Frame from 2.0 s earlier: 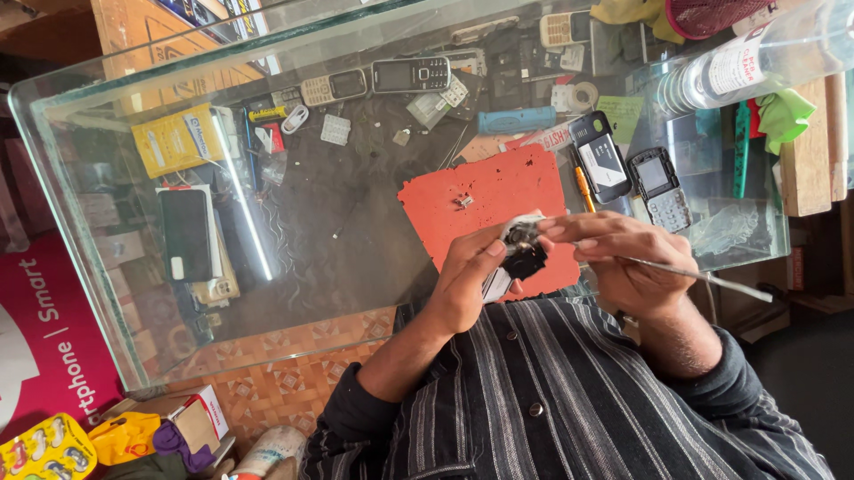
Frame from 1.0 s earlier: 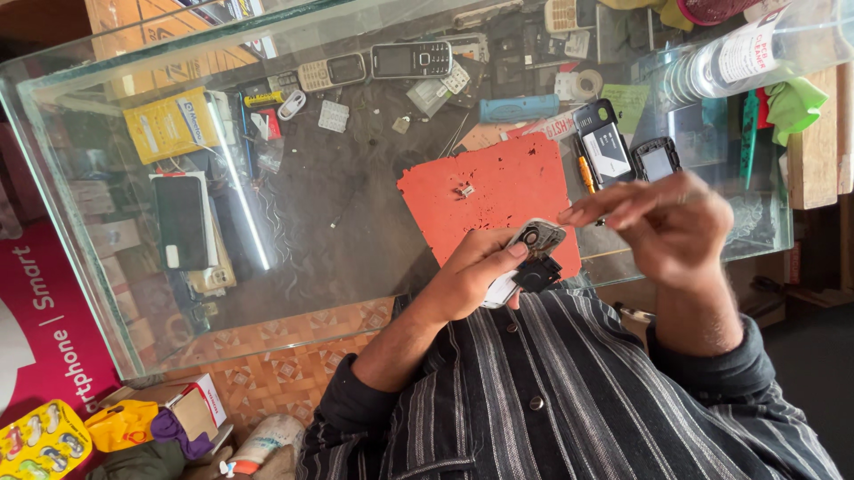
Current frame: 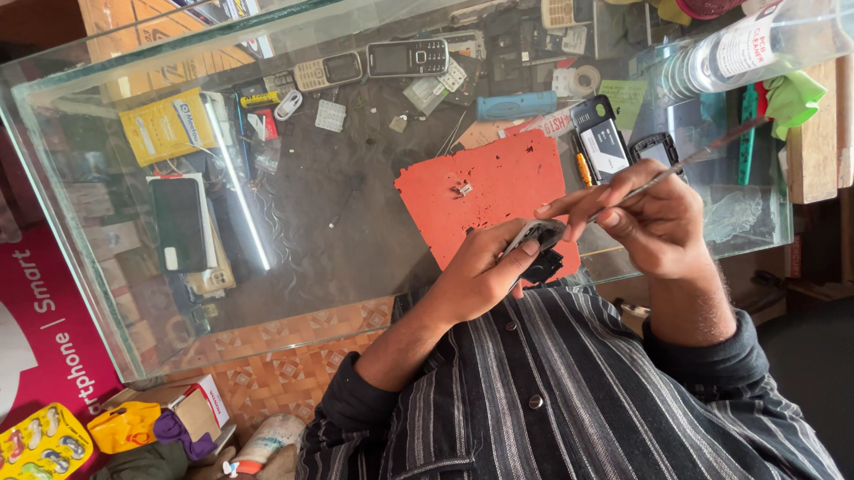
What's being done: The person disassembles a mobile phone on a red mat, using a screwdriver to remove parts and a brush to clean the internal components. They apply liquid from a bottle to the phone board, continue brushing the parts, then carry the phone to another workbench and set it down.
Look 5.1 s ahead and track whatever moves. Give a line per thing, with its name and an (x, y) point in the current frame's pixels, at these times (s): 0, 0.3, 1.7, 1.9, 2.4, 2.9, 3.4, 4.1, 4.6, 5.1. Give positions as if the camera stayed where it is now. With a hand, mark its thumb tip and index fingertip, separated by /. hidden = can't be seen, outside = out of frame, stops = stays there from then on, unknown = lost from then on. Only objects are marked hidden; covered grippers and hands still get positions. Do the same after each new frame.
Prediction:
blue phone circuit board with screen: (534, 253) (531, 252) (504, 244) (499, 243) (516, 227) (504, 215) (500, 206) (504, 222) (515, 214) (506, 211)
white phone inner frame: (526, 241) (522, 238) (501, 226) (498, 226) (499, 214) (492, 217) (489, 211) (493, 200) (501, 196) (483, 209)
metal pry tool: (674, 168) (740, 156) (569, 205) (521, 264) (585, 276) (669, 292) (574, 331) (637, 190) (656, 196) (663, 237)
white keypad membrane sheet: hidden hidden hidden hidden (525, 249) (529, 220) (525, 208) hidden hidden hidden
left hand: (536, 242)/(553, 237) (533, 239)/(546, 228) (464, 190)/(524, 195) (461, 191)/(523, 197) (469, 204)/(519, 192) (495, 250)/(480, 183) (492, 238)/(473, 183) (481, 203)/(471, 180) (494, 218)/(474, 178) (488, 217)/(474, 183)
right hand: (606, 210)/(611, 204) (646, 199)/(644, 187) (542, 238)/(556, 221) (530, 279)/(523, 240) (603, 203)/(606, 186) (591, 261)/(622, 258) (542, 281)/(555, 293) (596, 202)/(604, 186) (608, 200)/(619, 190) (567, 265)/(574, 262)

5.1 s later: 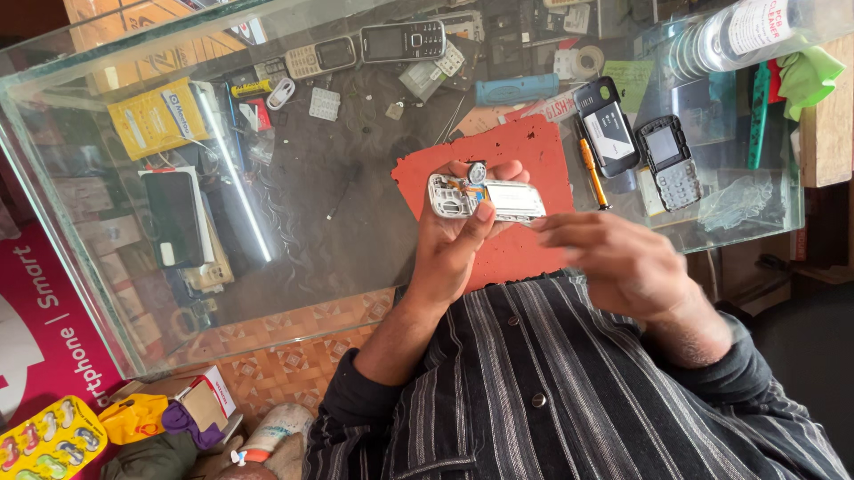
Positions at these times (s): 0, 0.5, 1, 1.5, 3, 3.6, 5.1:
blue phone circuit board with screen: (507, 200) (515, 203) (548, 229) (525, 219) (505, 222) (536, 195) (501, 203)
white phone inner frame: (483, 199) (492, 202) (524, 218) (512, 221) (489, 211) (447, 216) (326, 192)
metal pry tool: (670, 225) (680, 276) (706, 242) (709, 242) (564, 193) (575, 178) (593, 179)
white keypad membrane sheet: hidden hidden (557, 233) (548, 228) hidden hidden (499, 185)
left hand: (488, 206)/(473, 172) (488, 217)/(483, 162) (506, 220)/(526, 171) (503, 246)/(514, 170) (493, 202)/(494, 172) (422, 196)/(463, 170) (514, 215)/(526, 181)
right hand: (570, 255)/(577, 253) (590, 236)/(600, 236) (605, 211)/(608, 214) (604, 237)/(614, 226) (571, 236)/(569, 204) (560, 205)/(544, 182) (553, 208)/(543, 174)

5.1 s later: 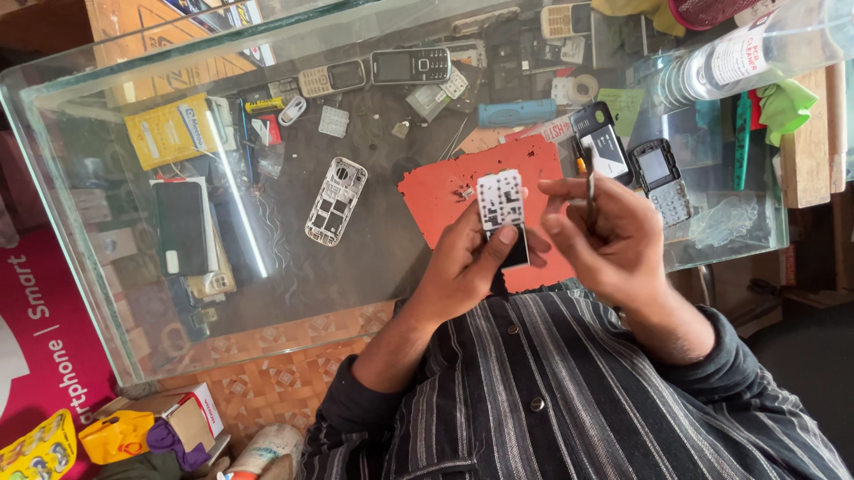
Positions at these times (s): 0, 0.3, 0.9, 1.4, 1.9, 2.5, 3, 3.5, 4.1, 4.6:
blue phone circuit board with screen: (502, 216) (518, 225) (519, 226) (518, 230) (521, 231) (522, 232) (530, 238) stops
metal pry tool: (590, 193) (576, 186) (560, 223) (543, 243) (550, 256) (598, 218) (599, 265) (590, 278) (608, 270) (597, 288)
white keypad membrane sheet: (500, 199) (518, 211) (519, 214) (519, 223) (522, 226) (522, 223) (526, 240) stops
left hand: (514, 227)/(526, 196) (521, 232)/(537, 213) (527, 235)/(535, 221) (523, 252)/(523, 226) (526, 251)/(525, 225) (529, 245)/(543, 230) (535, 252)/(538, 230) (532, 255)/(533, 230) (538, 256)/(544, 228) (538, 256)/(542, 226)
right hand: (552, 221)/(542, 189) (538, 209)/(546, 183) (547, 202)/(545, 186) (553, 219)/(535, 208) (554, 221)/(539, 212) (549, 212)/(565, 196) (550, 226)/(566, 213) (551, 232)/(562, 218) (549, 229)/(565, 214) (548, 236)/(561, 224)

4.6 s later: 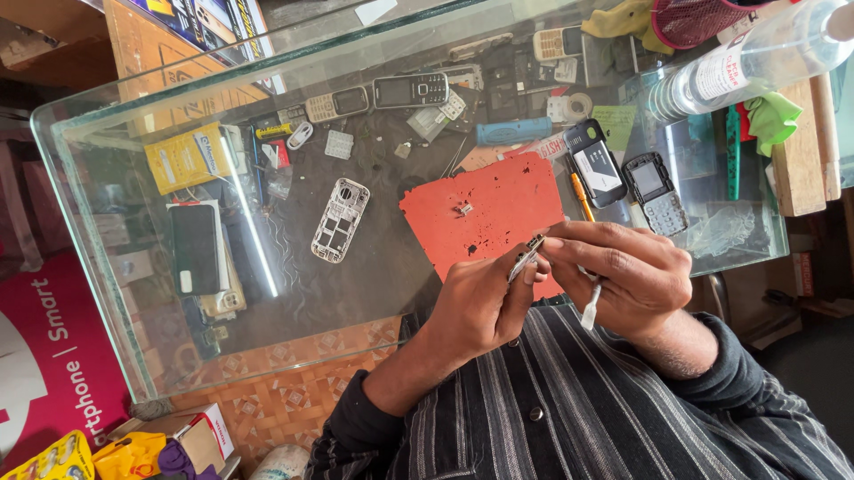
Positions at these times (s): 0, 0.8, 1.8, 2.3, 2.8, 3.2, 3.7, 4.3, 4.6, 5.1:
blue phone circuit board with screen: (526, 257) (526, 259) (525, 258) (526, 258) (532, 258) (533, 257) (522, 242) (503, 227) (509, 227) (523, 229)
metal pry tool: (592, 299) (590, 301) (586, 292) (592, 273) (582, 283) (563, 284) (545, 290) (563, 307) (562, 306) (569, 309)
white keypad membrane sheet: (522, 259) (522, 262) (522, 260) (524, 259) (532, 258) (533, 257) (525, 237) (518, 252) (522, 250) (533, 249)
left hand: (536, 269)/(538, 240) (534, 268)/(533, 242) (531, 267)/(527, 243) (534, 267)/(532, 244) (539, 267)/(542, 247) (533, 269)/(533, 238) (528, 257)/(525, 233) (516, 254)/(527, 227) (521, 254)/(532, 231) (530, 254)/(537, 237)
right hand: (544, 250)/(555, 238) (543, 250)/(555, 236) (539, 251)/(554, 235) (546, 240)/(551, 238) (553, 235)/(570, 229) (551, 228)/(566, 226) (539, 234)/(555, 228) (545, 243)/(558, 240) (549, 241)/(560, 237) (556, 250)/(565, 238)

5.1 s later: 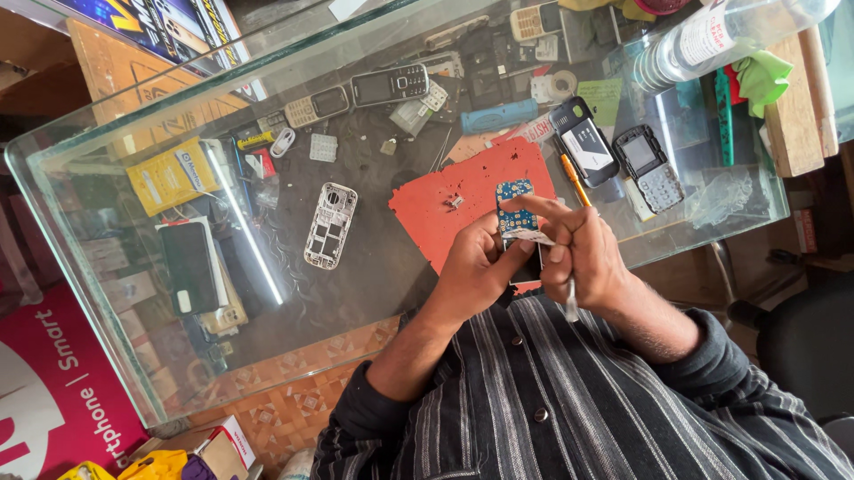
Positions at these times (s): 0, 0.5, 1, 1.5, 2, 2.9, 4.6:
blue phone circuit board with screen: (518, 216) (491, 217) (466, 203) (481, 210) (478, 223) (478, 223) (486, 229)
metal pry tool: (571, 293) (615, 239) (642, 205) hidden hidden (594, 157) (594, 157)
white keypad membrane sheet: (528, 236) (584, 198) (626, 215) (615, 205) stops
orange screwdriver: (574, 179) (574, 179) (574, 179) (574, 179) (588, 189) (618, 180) (618, 180)
black phone front cover: (649, 169) (649, 169) (649, 169) (649, 169) (649, 169) (665, 136) (664, 162)
left hand: (528, 241)/(533, 222) (503, 231)/(510, 211) (451, 218)/(452, 194) (474, 234)/(473, 216) (482, 238)/(453, 215) (450, 197)/(448, 185) (495, 247)/(473, 212)
right hand: (553, 234)/(560, 221) (616, 191)/(605, 200) (639, 211)/(656, 210) (591, 222)/(607, 207) (613, 212)/(627, 188) (659, 105)/(662, 112) unknown

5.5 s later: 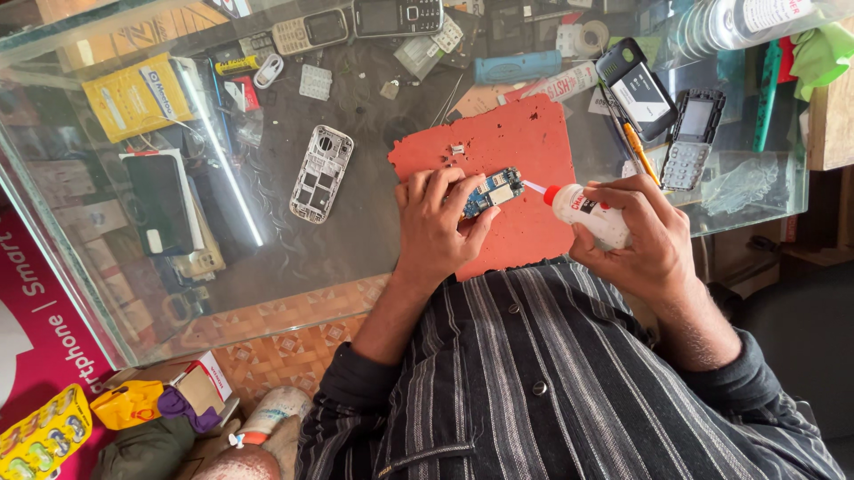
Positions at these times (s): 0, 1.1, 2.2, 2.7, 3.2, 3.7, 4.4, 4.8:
blue phone circuit board with screen: (490, 195) (473, 198) (370, 254) (300, 313) (138, 317) (126, 201) outside outside
small squeeze bottle with red cap: (588, 213) (762, 56) (769, 54) hidden hidden hidden hidden hidden
green toothbrush: (766, 99) (766, 99) (735, 228) (446, 252) (114, 330) (22, 217) outside outside
dark brown plastic chair: hidden hidden (81, 151) (81, 151) (81, 151) (81, 151) outside outside
left hand: (495, 210)/(480, 178) (467, 208)/(460, 193) (355, 265)/(364, 241) (296, 327)/(306, 298) (111, 361)/(115, 318) outside outside outside/(22, 280)
right hand: (576, 223)/(594, 187) (726, 81)/(777, 65) (746, 222)/(747, 215) (435, 233)/(439, 237) (182, 320)/(186, 316) (139, 215)/(146, 220) outside outside

